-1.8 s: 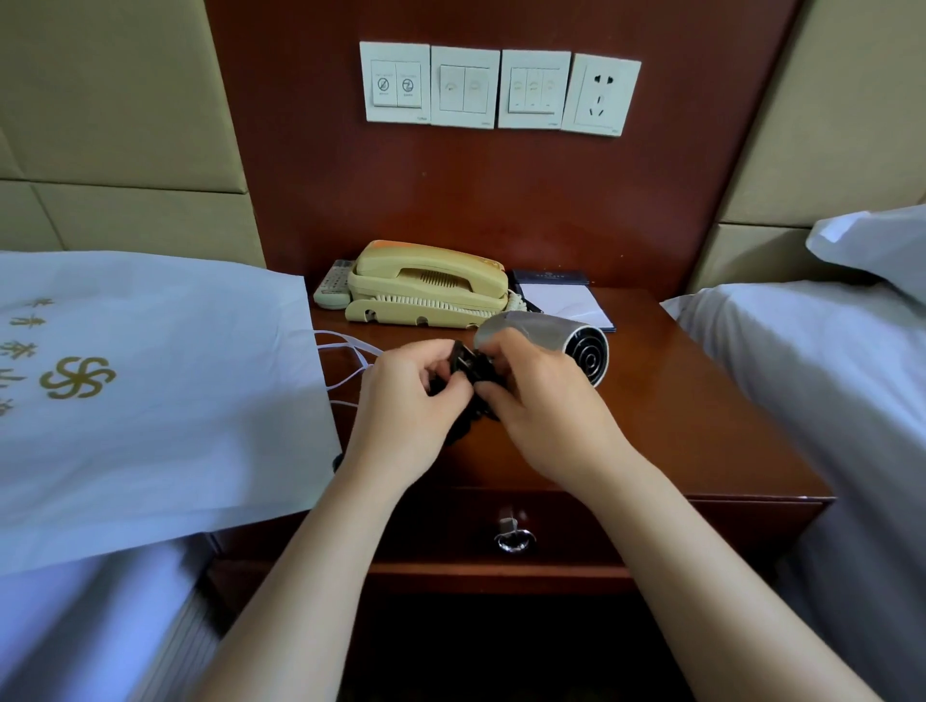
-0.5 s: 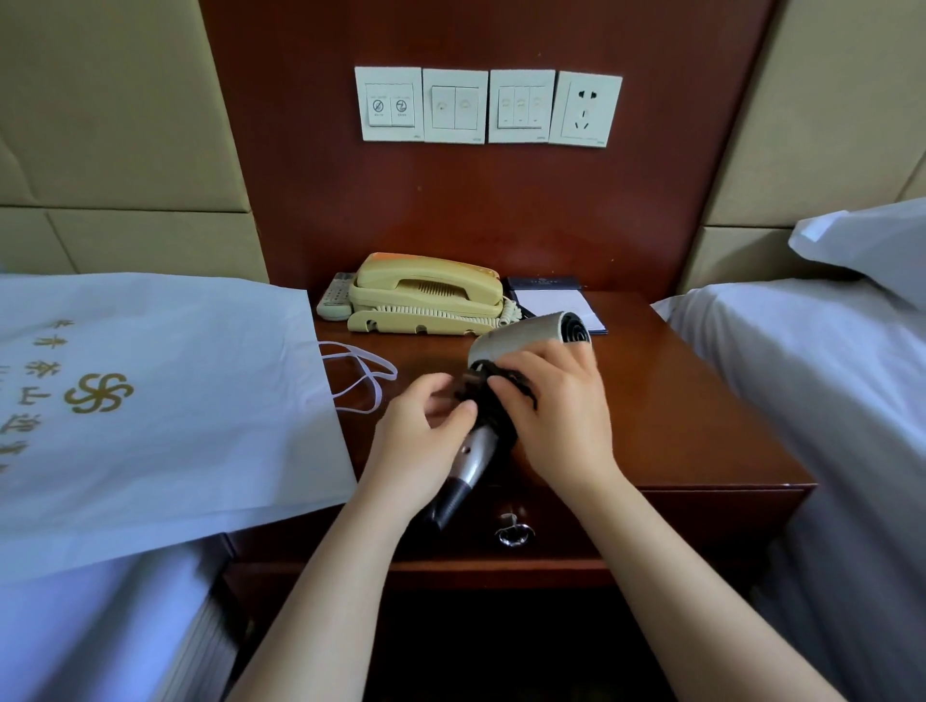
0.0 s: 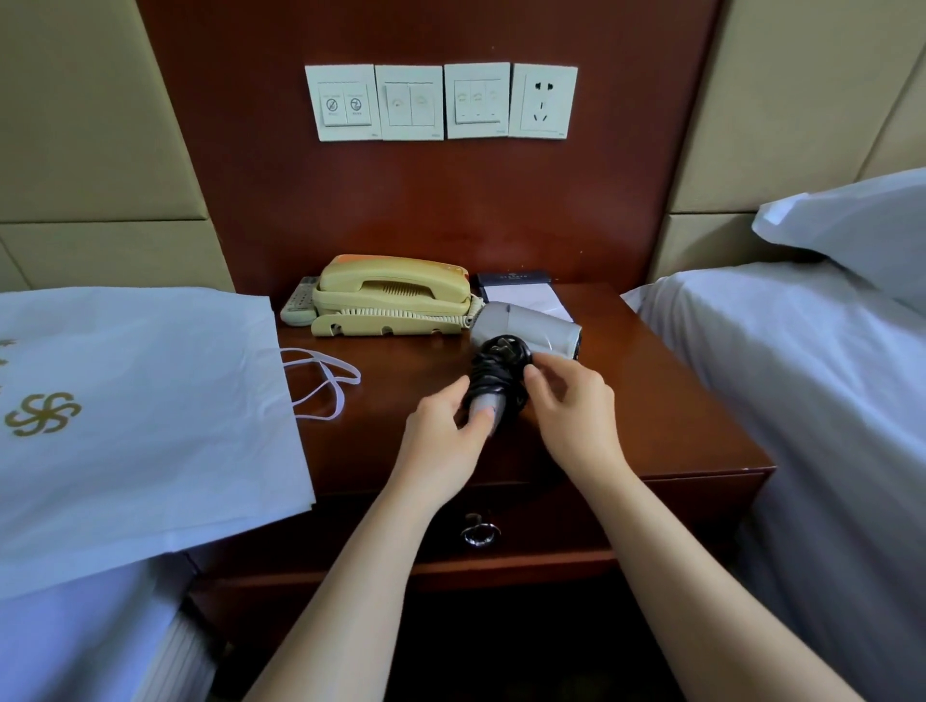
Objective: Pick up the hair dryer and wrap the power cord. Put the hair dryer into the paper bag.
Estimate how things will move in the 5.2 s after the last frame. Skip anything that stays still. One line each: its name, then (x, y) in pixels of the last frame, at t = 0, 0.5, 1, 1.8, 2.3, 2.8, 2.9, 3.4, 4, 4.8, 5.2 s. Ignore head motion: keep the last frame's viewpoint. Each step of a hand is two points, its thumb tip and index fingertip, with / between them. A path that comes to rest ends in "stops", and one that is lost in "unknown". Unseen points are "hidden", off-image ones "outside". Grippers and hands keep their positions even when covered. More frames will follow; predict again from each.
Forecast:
silver hair dryer with black cord: (506, 359) (524, 354) (543, 342) stops
white paper bag with gold logo: (123, 423) (123, 423) (123, 423) outside outside (338, 258) (302, 345) (268, 434) (283, 455) (234, 534) (132, 438)
left hand: (488, 402)/(464, 363) (496, 412)/(492, 380) (298, 478)/(297, 452) (97, 547)/(167, 504) (80, 390)/(136, 363) (374, 329)/(387, 302) (423, 394)/(429, 366) (460, 521)/(459, 485) (395, 479)/(372, 553) (271, 402)/(227, 432) outside/(23, 119)
right hand: (532, 361)/(519, 361) (547, 368)/(538, 363) (374, 430)/(370, 447) (215, 431)/(225, 424) (312, 157)/(292, 165) (518, 358)/(483, 362) (488, 392)/(436, 397) (461, 497)/(424, 538) (510, 538)/(512, 469) (325, 327)/(272, 352) (153, 54)/(91, 103)

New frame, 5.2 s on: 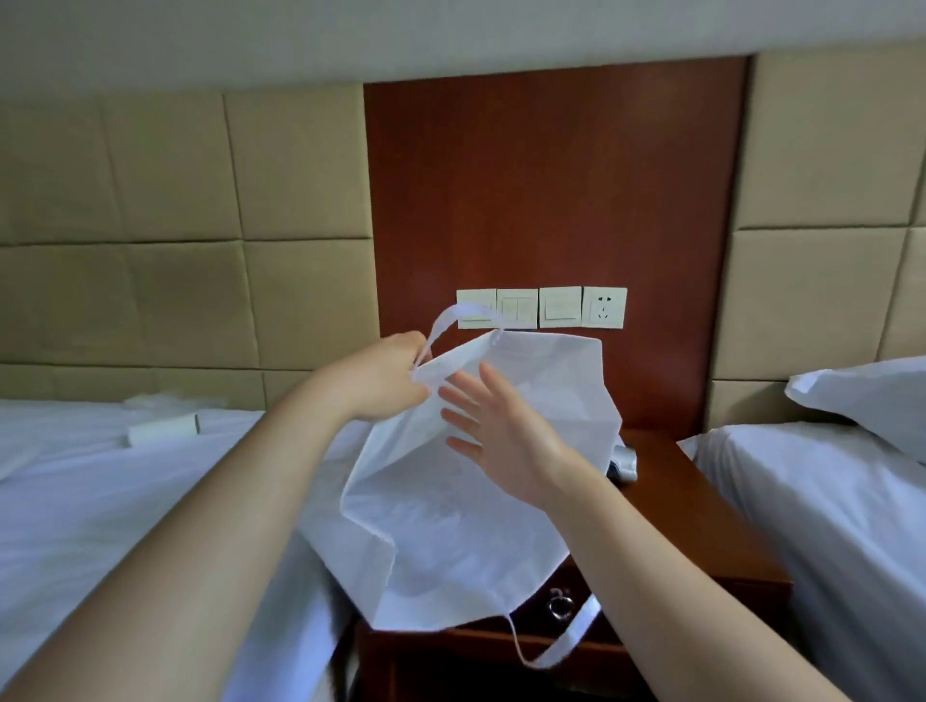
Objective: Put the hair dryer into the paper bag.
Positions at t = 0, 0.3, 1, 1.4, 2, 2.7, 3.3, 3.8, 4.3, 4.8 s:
silver hair dryer with black cord: (622, 465) (622, 465) (622, 465) (622, 465) (622, 465) (582, 456) (638, 421) (682, 538) (573, 554) (537, 521)
white paper bag with gold logo: (449, 478) (453, 506) (422, 490) (458, 526) (472, 527) (458, 530) (463, 542) (465, 550) (432, 561) (484, 538)
left hand: (428, 380)/(428, 376) (419, 353)/(399, 372) (385, 322)/(351, 359) (465, 383)/(452, 408) (478, 390)/(445, 405) (455, 396)/(419, 403) (467, 403)/(431, 425) (479, 406)/(442, 429) (459, 398)/(432, 430) (498, 383)/(450, 397)
right hand: (477, 367)/(440, 368) (456, 386)/(432, 385) (438, 507)/(438, 498) (507, 469)/(490, 460) (619, 450)/(618, 468) (576, 476)/(608, 475) (620, 413)/(637, 413) (611, 518)/(615, 505) (546, 541)/(530, 526) (517, 498)/(517, 510)

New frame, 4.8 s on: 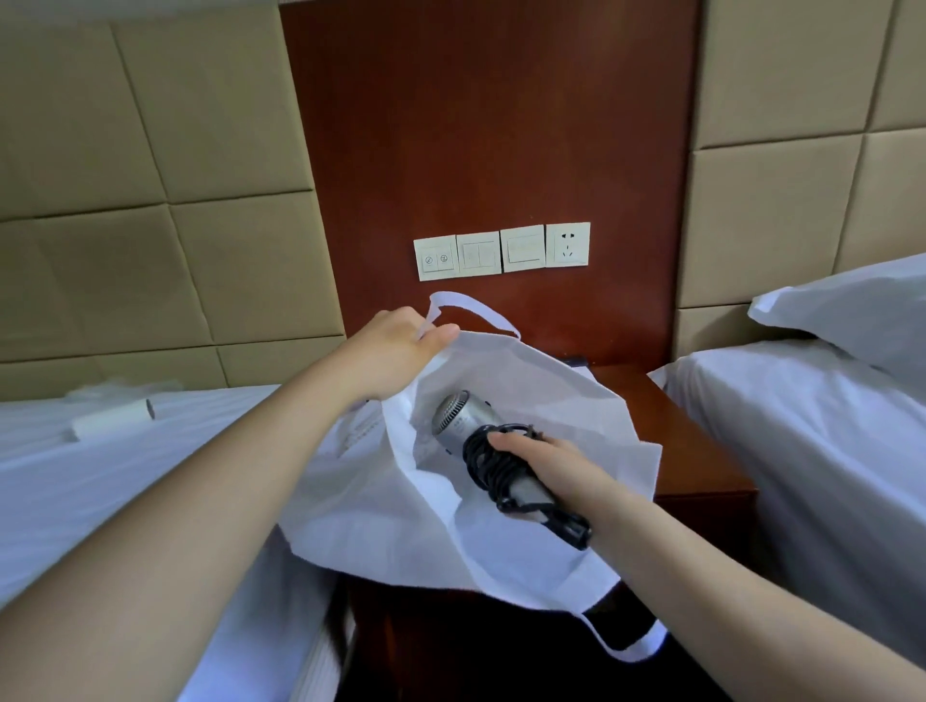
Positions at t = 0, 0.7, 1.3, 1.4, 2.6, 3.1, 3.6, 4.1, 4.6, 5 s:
silver hair dryer with black cord: (496, 457) (490, 426) (467, 424) (468, 424) hidden hidden hidden hidden hidden hidden
white paper bag with gold logo: (456, 485) (527, 445) (485, 463) (482, 465) (501, 598) (493, 567) (493, 557) (507, 568) (499, 554) (497, 555)
left hand: (455, 324)/(403, 343) (461, 266)/(408, 302) (437, 276)/(382, 310) (430, 278)/(380, 314) (426, 663)/(443, 583) (390, 581)/(354, 583) (394, 600)/(399, 598) (356, 618)/(352, 649) (356, 529)/(368, 530) (368, 527)/(381, 523)
right hand: (487, 441)/(489, 453) (473, 408)/(503, 426) (455, 443)/(463, 425) (456, 448)/(460, 424) (582, 589)/(560, 588) (606, 590)/(636, 537) (613, 568)/(618, 572) (658, 589)/(645, 613) (619, 479)/(627, 481) (580, 434)/(588, 450)

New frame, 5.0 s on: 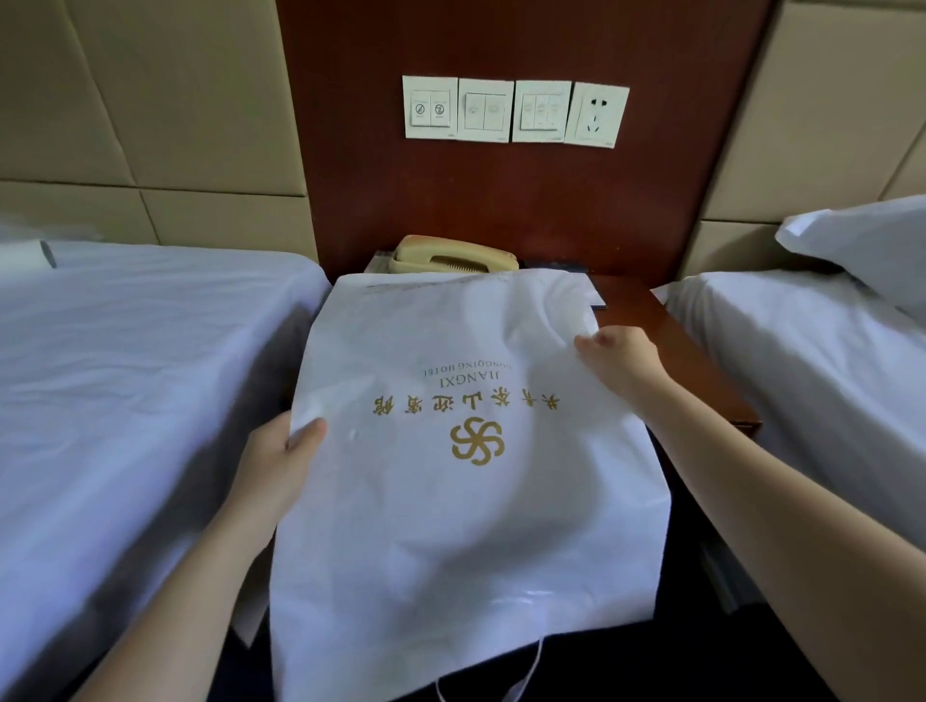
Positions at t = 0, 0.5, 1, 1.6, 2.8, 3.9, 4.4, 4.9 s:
white paper bag with gold logo: (470, 463) (457, 460) (471, 472) (494, 459) (476, 314) (465, 331) (467, 331) (462, 342)
left hand: (321, 420)/(337, 417) (314, 439)/(298, 446) (324, 551)/(328, 559) (271, 561)/(308, 527) (378, 221)/(358, 240) (330, 349)/(330, 336) (304, 337)/(290, 375) (328, 307)/(320, 344)
right hand: (583, 342)/(590, 361) (609, 375)/(626, 385) (604, 538)/(600, 537) (711, 506)/(701, 465) (567, 278)/(572, 275) (604, 331)/(606, 335) (619, 335)/(616, 336) (587, 332)/(601, 318)

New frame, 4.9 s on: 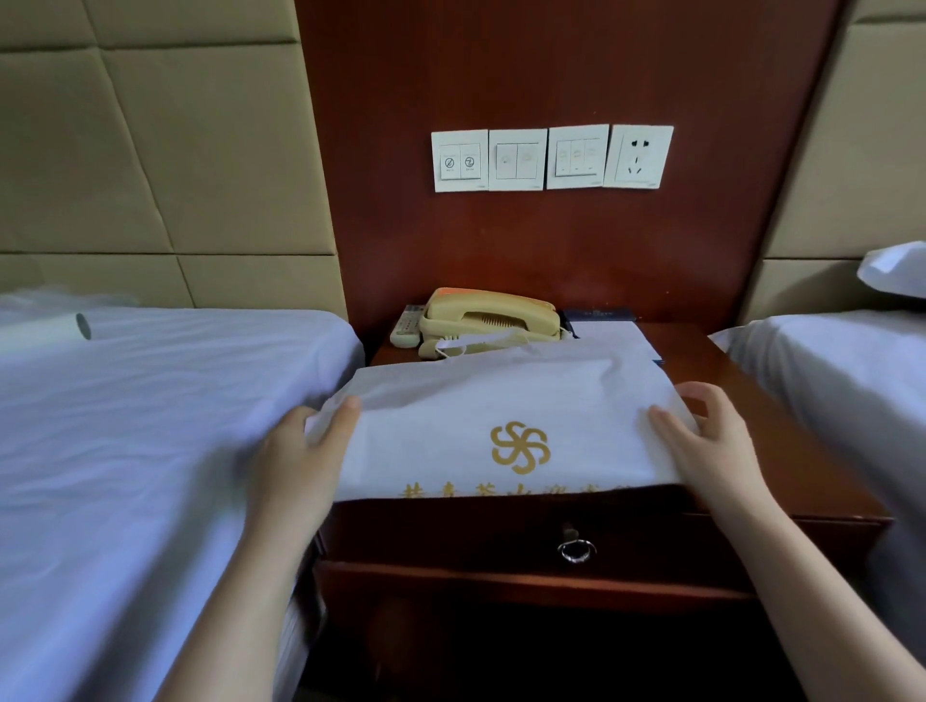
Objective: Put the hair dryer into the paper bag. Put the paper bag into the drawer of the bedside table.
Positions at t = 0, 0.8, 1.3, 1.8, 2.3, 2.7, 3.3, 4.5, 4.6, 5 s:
white paper bag with gold logo: (503, 423) (498, 432) (492, 416) (491, 398) (493, 408) (493, 408) (493, 408) (493, 408) (493, 408) (493, 400)
wooden drawer with ring pull: (574, 543) (574, 543) (574, 543) (574, 543) (574, 543) (566, 537) (577, 605) (559, 639) stops
left hand: (350, 389)/(341, 428) (333, 442)/(340, 403) (434, 404)/(416, 373) (444, 392)/(428, 370) (531, 547)/(536, 536) (533, 540)/(518, 509) (519, 663)/(502, 582) (498, 518)/(485, 548) (460, 450)/(452, 452) (422, 389)/(350, 377)
right hand: (651, 404)/(666, 385) (647, 414)/(638, 370) (552, 389)/(543, 361) (585, 404)/(575, 391) (635, 553)/(631, 558) (578, 537)/(569, 564) (622, 661)/outside (644, 517)/(640, 554) (648, 445)/(651, 470) (586, 383)/(635, 375)

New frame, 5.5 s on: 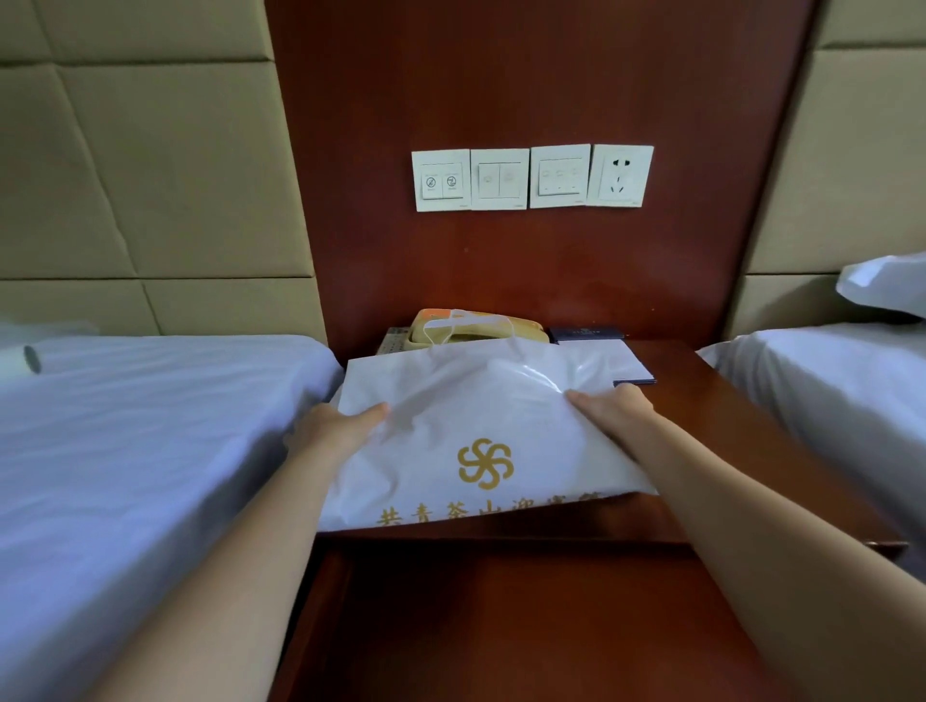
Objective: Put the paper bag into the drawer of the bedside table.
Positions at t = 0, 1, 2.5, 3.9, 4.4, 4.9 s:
white paper bag with gold logo: (482, 431) (589, 588) outside (614, 682) (619, 651) (619, 651)
wooden drawer with ring pull: (543, 630) (543, 630) (543, 630) (543, 630) (562, 697) (553, 627)
left hand: (390, 400)/(350, 421) (365, 496)/(382, 515) outside/(618, 577) (614, 682)/(575, 579) outside outside/(613, 575)
right hand: (567, 392)/(605, 403) (770, 469)/(782, 512) (630, 571)/(611, 494) outside/(698, 600) outside outside/(614, 583)

